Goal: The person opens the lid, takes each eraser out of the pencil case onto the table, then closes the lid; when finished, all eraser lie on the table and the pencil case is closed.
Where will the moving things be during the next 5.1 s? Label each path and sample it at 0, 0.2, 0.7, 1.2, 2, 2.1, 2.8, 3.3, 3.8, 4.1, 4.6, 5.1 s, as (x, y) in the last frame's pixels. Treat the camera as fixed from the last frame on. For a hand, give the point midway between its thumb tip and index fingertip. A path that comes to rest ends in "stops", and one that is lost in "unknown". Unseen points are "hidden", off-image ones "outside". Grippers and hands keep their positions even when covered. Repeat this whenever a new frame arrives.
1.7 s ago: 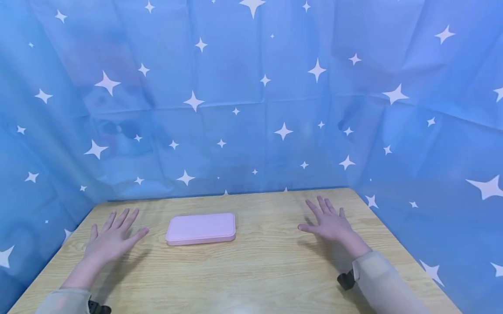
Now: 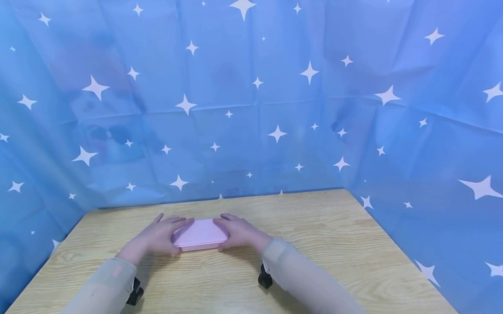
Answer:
right hand: (221, 235) (221, 235) (221, 233) (221, 235) (221, 234) (221, 235) (220, 235) (219, 236) (218, 235) (219, 234) (219, 229) (222, 216)

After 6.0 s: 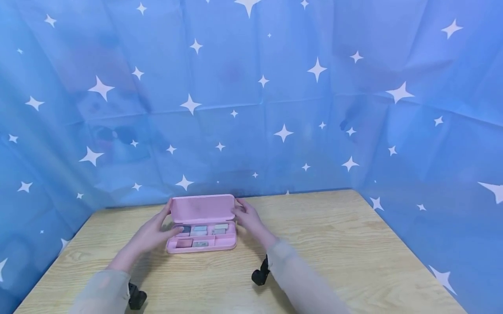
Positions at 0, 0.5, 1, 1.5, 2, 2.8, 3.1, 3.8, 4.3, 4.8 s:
left hand: (182, 212) (184, 213) (185, 227) (186, 231) stops
right hand: (240, 204) (236, 220) (236, 224) (236, 227) (235, 227) (235, 224) (235, 225) (228, 219) (225, 227) (225, 230)

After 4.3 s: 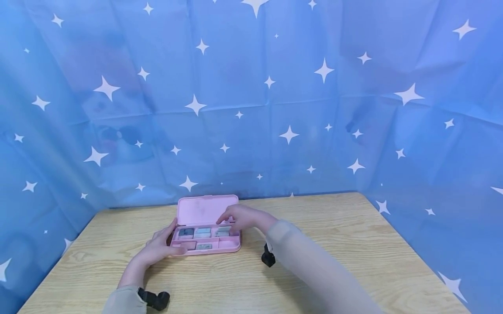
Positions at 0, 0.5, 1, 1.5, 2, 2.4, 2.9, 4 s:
gray eraser: (222, 234) (222, 234) (222, 234) (222, 234) (223, 233) (223, 232) (230, 224) (251, 223)
right hand: (229, 229) (229, 232) (229, 233) (229, 233) (229, 234) (230, 231) (237, 223) (258, 223)

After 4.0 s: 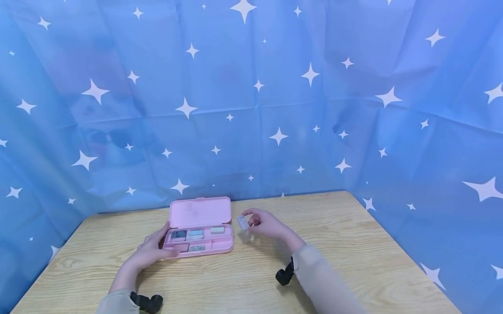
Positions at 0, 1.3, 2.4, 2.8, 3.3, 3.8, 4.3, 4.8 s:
right hand: (250, 223) (255, 220) (255, 224) (255, 224) (255, 217) (239, 217) (226, 223) (224, 229)

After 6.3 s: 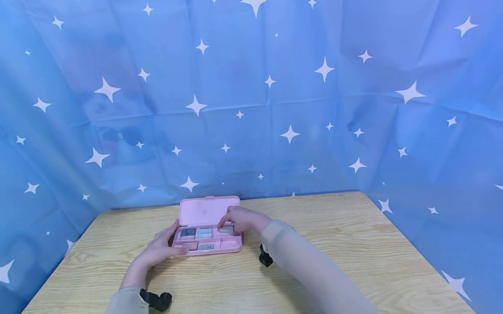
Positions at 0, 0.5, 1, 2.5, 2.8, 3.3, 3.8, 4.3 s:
pale green-white eraser: (226, 229) (227, 230) (230, 225) (260, 218) (264, 218) (270, 219) stops
right hand: (233, 230) (233, 230) (236, 225) (265, 220) (269, 220) (276, 220) stops

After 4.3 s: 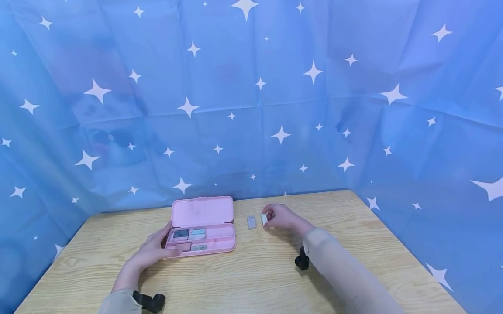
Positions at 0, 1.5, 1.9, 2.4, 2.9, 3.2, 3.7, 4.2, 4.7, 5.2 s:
right hand: (269, 221) (269, 221) (264, 215) (239, 222) (214, 233) (209, 240) (208, 246) stops

